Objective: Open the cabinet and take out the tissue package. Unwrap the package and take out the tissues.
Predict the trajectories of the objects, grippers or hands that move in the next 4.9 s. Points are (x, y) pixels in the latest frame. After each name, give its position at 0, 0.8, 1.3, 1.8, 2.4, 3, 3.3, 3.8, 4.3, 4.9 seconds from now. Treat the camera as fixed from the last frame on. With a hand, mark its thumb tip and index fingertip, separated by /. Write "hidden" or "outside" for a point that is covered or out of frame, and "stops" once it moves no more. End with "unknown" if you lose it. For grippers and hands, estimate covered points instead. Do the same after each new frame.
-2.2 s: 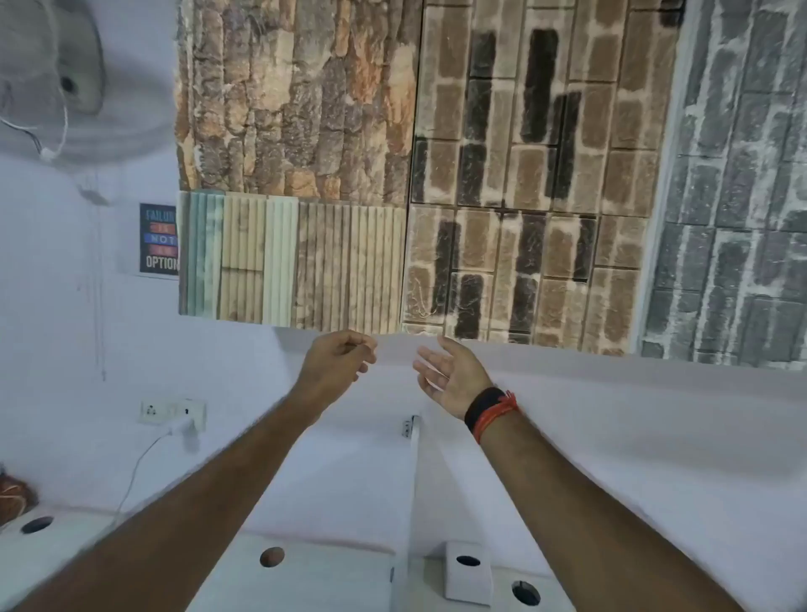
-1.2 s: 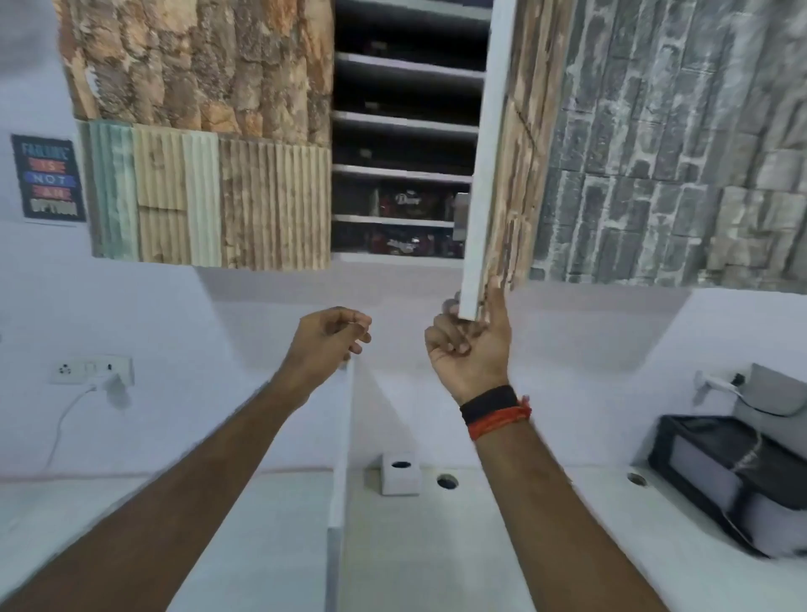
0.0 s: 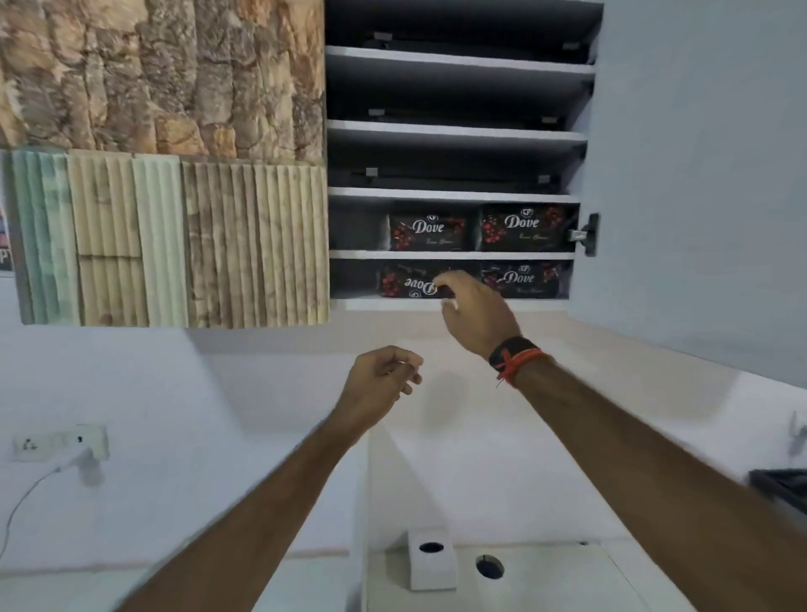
black and clear Dove tissue wrapper: (420, 283) (424, 280) (424, 280) (413, 282) (400, 304) (448, 532) outside outside outside outside
left hand: (409, 366)/(420, 366) (414, 361)/(424, 361) (404, 369)/(413, 368) (401, 369)/(412, 366) (404, 377)/(415, 372) (447, 520)/(453, 521) outside outside outside outside
right hand: (449, 302)/(436, 281) (430, 280)/(429, 281) (433, 283)/(435, 282) (418, 293)/(424, 274) (423, 315)/(416, 296) (459, 565)/(449, 532) (523, 593)/(510, 580) outside outside outside

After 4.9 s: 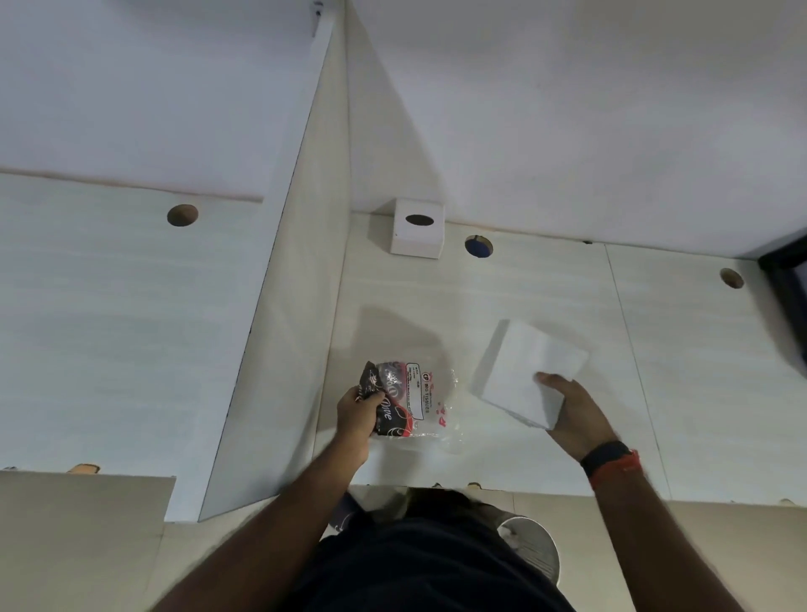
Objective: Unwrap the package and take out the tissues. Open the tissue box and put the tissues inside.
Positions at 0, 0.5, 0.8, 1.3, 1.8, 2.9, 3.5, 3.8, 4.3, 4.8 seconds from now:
black and clear Dove tissue wrapper: (407, 399) (393, 391) (401, 374) stops
stack of white tissues: (532, 372) (428, 393) stops
white tissue box with oval slot: (419, 228) (419, 228) (419, 228) (412, 220) (383, 265) (424, 289) (434, 280) (453, 274) (445, 293) (446, 299)
gray square tissue box lid: hidden hidden hidden hidden (361, 281) (399, 310) (403, 303) (391, 294) (373, 312) (378, 315)
left hand: (385, 397)/(382, 392) (385, 378)/(383, 382) (376, 358)/(375, 352) (368, 344)/(369, 341) (364, 307)/(371, 308) (415, 280)/(398, 274) (415, 270)/(407, 270) (383, 265)/(403, 264) (355, 285)/(372, 294) (366, 303)/(368, 307)
right hand: (533, 376)/(531, 380) (432, 397)/(441, 391) (416, 347)/(451, 316) (386, 239)/(431, 213) (389, 282)/(396, 256) (433, 285)/(422, 281) (446, 276)/(427, 274) (469, 269)/(451, 278) (471, 295)/(451, 299) (473, 320)/(466, 317)

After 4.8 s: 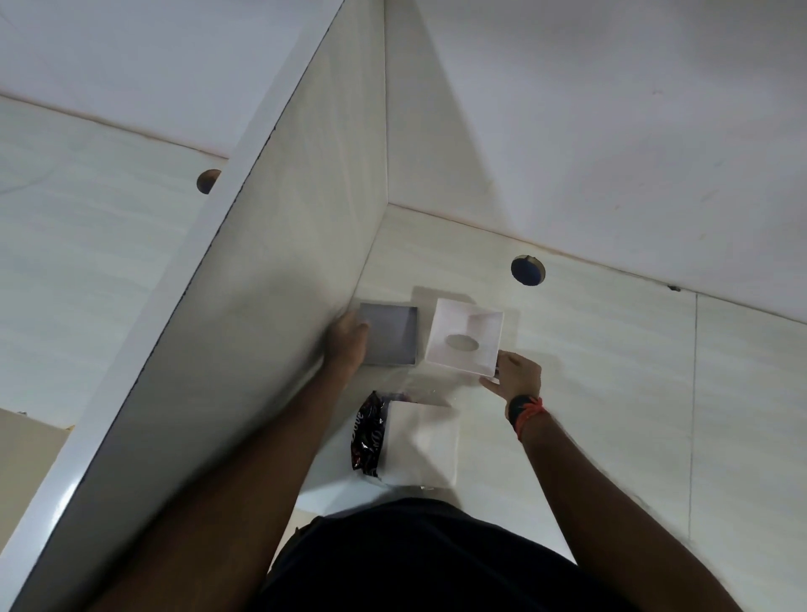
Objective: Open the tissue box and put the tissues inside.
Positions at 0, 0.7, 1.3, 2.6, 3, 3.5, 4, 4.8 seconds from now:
stack of white tissues: (420, 444) (417, 446) (445, 441) (476, 331) (473, 333) (466, 338) (465, 341) (467, 345)
left hand: (371, 325)/(375, 326) (415, 457)/(395, 431) (427, 447)/(429, 415) (454, 311)/(451, 305) (457, 313)/(446, 323) (457, 307)/(436, 302) (453, 319)/(434, 316) (436, 365)/(453, 330)
right hand: (494, 364)/(488, 357) (434, 437)/(439, 453) (471, 419)/(453, 425) (501, 328)/(500, 327) (497, 331)/(497, 332) (496, 314)/(495, 331) (491, 316)/(494, 339) (482, 358)/(483, 319)

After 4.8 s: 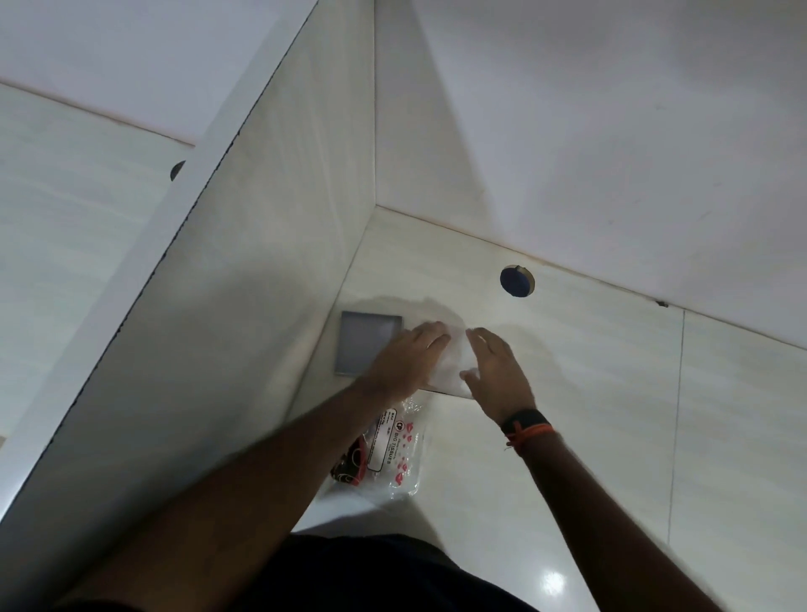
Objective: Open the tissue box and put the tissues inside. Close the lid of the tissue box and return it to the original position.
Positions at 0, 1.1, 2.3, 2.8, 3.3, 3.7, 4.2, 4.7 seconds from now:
white tissue box with oval slot: (450, 367) (450, 367) (450, 367) (450, 370) (462, 341) (453, 341) (454, 268) (452, 248)
gray square tissue box lid: (368, 343) (371, 341) (452, 356) (449, 362) (456, 364) hidden hidden hidden
left hand: (419, 379)/(437, 343) (387, 380)/(382, 374) (423, 342)/(419, 358) (424, 344)/(409, 337) (438, 296)/(421, 322) (433, 338)/(417, 326) (392, 351)/(387, 341) (377, 367)/(371, 356)
right hand: (466, 374)/(469, 333) (454, 367)/(450, 361) (491, 351)/(484, 352) (490, 363)/(485, 367) (493, 336)/(480, 344) (474, 350)/(469, 358) (462, 277)/(470, 290) (464, 261)/(467, 276)

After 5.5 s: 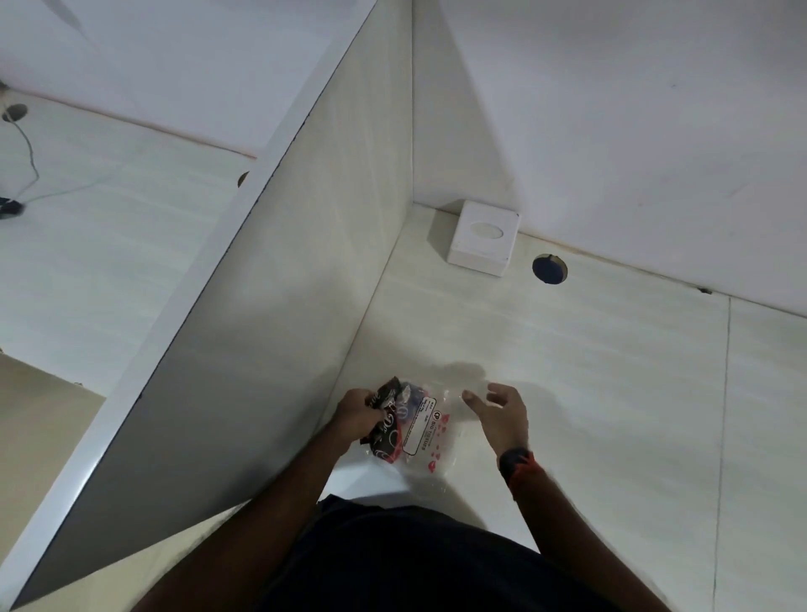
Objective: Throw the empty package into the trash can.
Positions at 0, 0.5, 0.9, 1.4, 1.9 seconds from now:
black and clear Dove tissue wrapper: (410, 425) (415, 453) (373, 513) (355, 580) outside
left hand: (383, 417)/(384, 408) (386, 431)/(393, 420) (369, 449)/(391, 437) (366, 474)/(387, 462) (421, 603)/(428, 565)
right hand: (464, 394)/(485, 390) (455, 448)/(446, 435) (443, 497)/(432, 479) (451, 563)/(445, 541) (427, 584)/(431, 563)

